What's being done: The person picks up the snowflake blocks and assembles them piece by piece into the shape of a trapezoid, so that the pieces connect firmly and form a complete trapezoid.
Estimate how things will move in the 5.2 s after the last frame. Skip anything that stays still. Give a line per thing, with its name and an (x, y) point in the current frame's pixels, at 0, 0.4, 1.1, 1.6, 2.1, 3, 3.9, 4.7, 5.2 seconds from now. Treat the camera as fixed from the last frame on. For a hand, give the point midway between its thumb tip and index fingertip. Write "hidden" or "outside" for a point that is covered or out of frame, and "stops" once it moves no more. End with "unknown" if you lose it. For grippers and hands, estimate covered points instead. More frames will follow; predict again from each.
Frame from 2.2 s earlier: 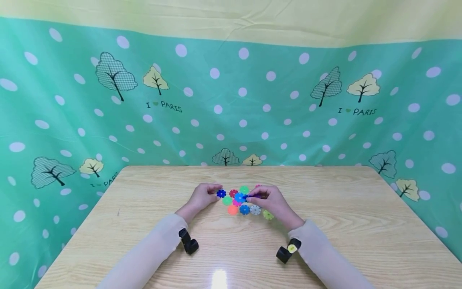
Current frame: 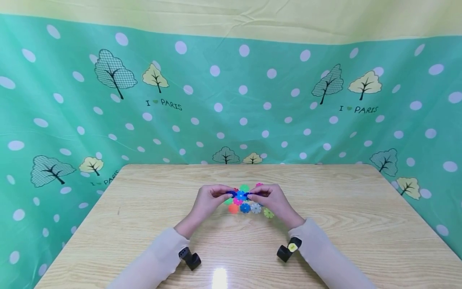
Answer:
chain of linked snowflake blocks: (250, 193) (250, 193) (250, 193) (250, 194) (252, 194) (256, 198) (259, 203) stops
dark blue snowflake block: (232, 193) (233, 192) (234, 194) (235, 194) (236, 195) (241, 199) (245, 195) stops

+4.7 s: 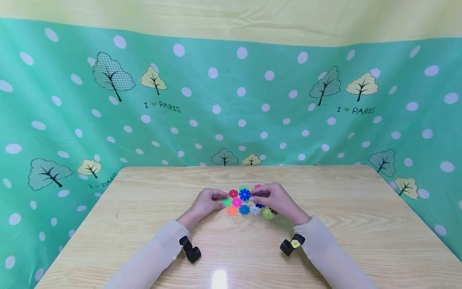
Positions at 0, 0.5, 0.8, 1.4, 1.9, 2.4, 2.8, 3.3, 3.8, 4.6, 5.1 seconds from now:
chain of linked snowflake blocks: (259, 204) (259, 204) (260, 204) (259, 205) (258, 204) (259, 204) (256, 211) (257, 213) (257, 214) (255, 209) (254, 217)
dark blue snowflake block: (245, 194) (245, 195) (245, 195) (244, 194) (244, 194) (245, 193) (246, 197) (246, 199) (246, 200) (244, 195) (245, 204)
light green snowflake block: (227, 202) (225, 202) (223, 201) (231, 194) (235, 193) (237, 192) (237, 194) (238, 195) (239, 196) (237, 191) (239, 196)
left hand: (224, 202) (223, 203) (220, 202) (227, 196) (230, 196) (233, 196) (234, 197) (235, 198) (236, 200) (231, 194) (233, 198)

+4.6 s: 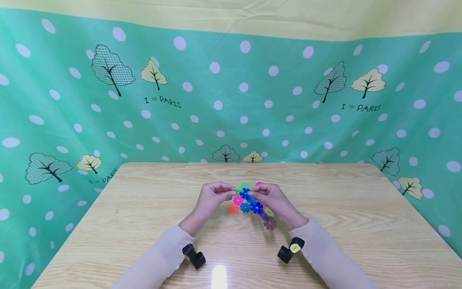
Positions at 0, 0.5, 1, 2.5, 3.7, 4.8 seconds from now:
chain of linked snowflake blocks: (257, 207) (256, 216) (257, 218) (261, 215) stops
dark blue snowflake block: (245, 193) (246, 202) (249, 203) (252, 199) stops
orange snowflake block: (234, 209) (234, 209) (234, 209) (234, 209) (230, 211) (235, 191)
left hand: (232, 192) (234, 196) (236, 198) (231, 210) (231, 215) (233, 193)

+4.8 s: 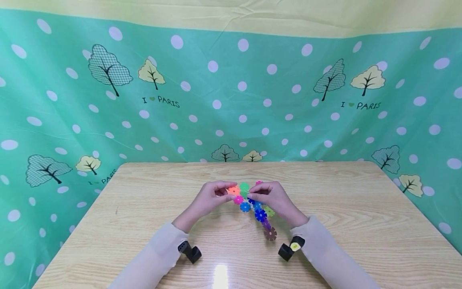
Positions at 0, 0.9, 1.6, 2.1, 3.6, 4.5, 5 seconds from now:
chain of linked snowflake blocks: (261, 215) (265, 215) (265, 216) (265, 217) (269, 215) stops
orange snowflake block: (234, 190) (236, 195) (236, 196) (237, 197) (244, 192) stops

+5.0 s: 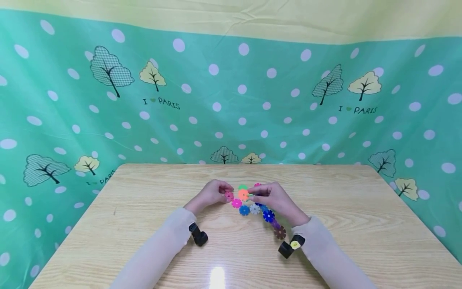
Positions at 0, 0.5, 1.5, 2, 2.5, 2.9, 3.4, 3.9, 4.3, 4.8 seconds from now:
red snowflake block: (229, 196) (224, 192) (233, 193) (234, 195) (236, 193) stops
bright pink snowflake block: (237, 203) (237, 203) (237, 203) (237, 203) (237, 203) (237, 203) (237, 203) (234, 205) (230, 205) (225, 192)
left hand: (228, 197) (223, 195) (231, 194) (232, 198) (233, 194) (230, 197) (234, 204) (233, 207) (229, 206) (224, 194)

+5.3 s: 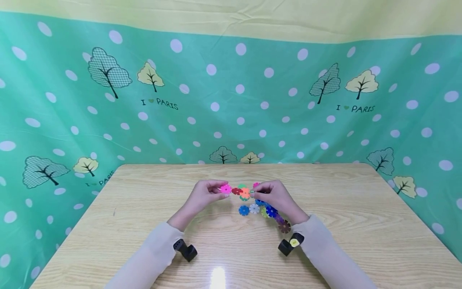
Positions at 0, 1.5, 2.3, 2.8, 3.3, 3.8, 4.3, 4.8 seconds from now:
chain of linked snowflake blocks: (271, 211) (270, 217) (276, 217) (264, 225) (261, 233) (263, 235) (264, 233) (266, 231)
dark blue snowflake block: hidden hidden hidden (261, 208) (263, 214) (267, 216) (268, 214) (270, 214)
orange snowflake block: (245, 193) (246, 196) (251, 197) (249, 196) (251, 200) (256, 201) (258, 198) (262, 197)
red snowflake block: (237, 191) (240, 193) (244, 194) (243, 190) (247, 192) (252, 192) (256, 191) hidden
bright pink snowflake block: (226, 189) (231, 190) (236, 191) (235, 185) (240, 186) (248, 184) (250, 183) (254, 182)
left hand: (225, 191) (230, 193) (235, 194) (234, 186) (237, 187) (239, 206) (243, 210) (241, 213)
right hand: (249, 196) (243, 195) (244, 196) (243, 191) (244, 196) (248, 194) (248, 190) (252, 184)

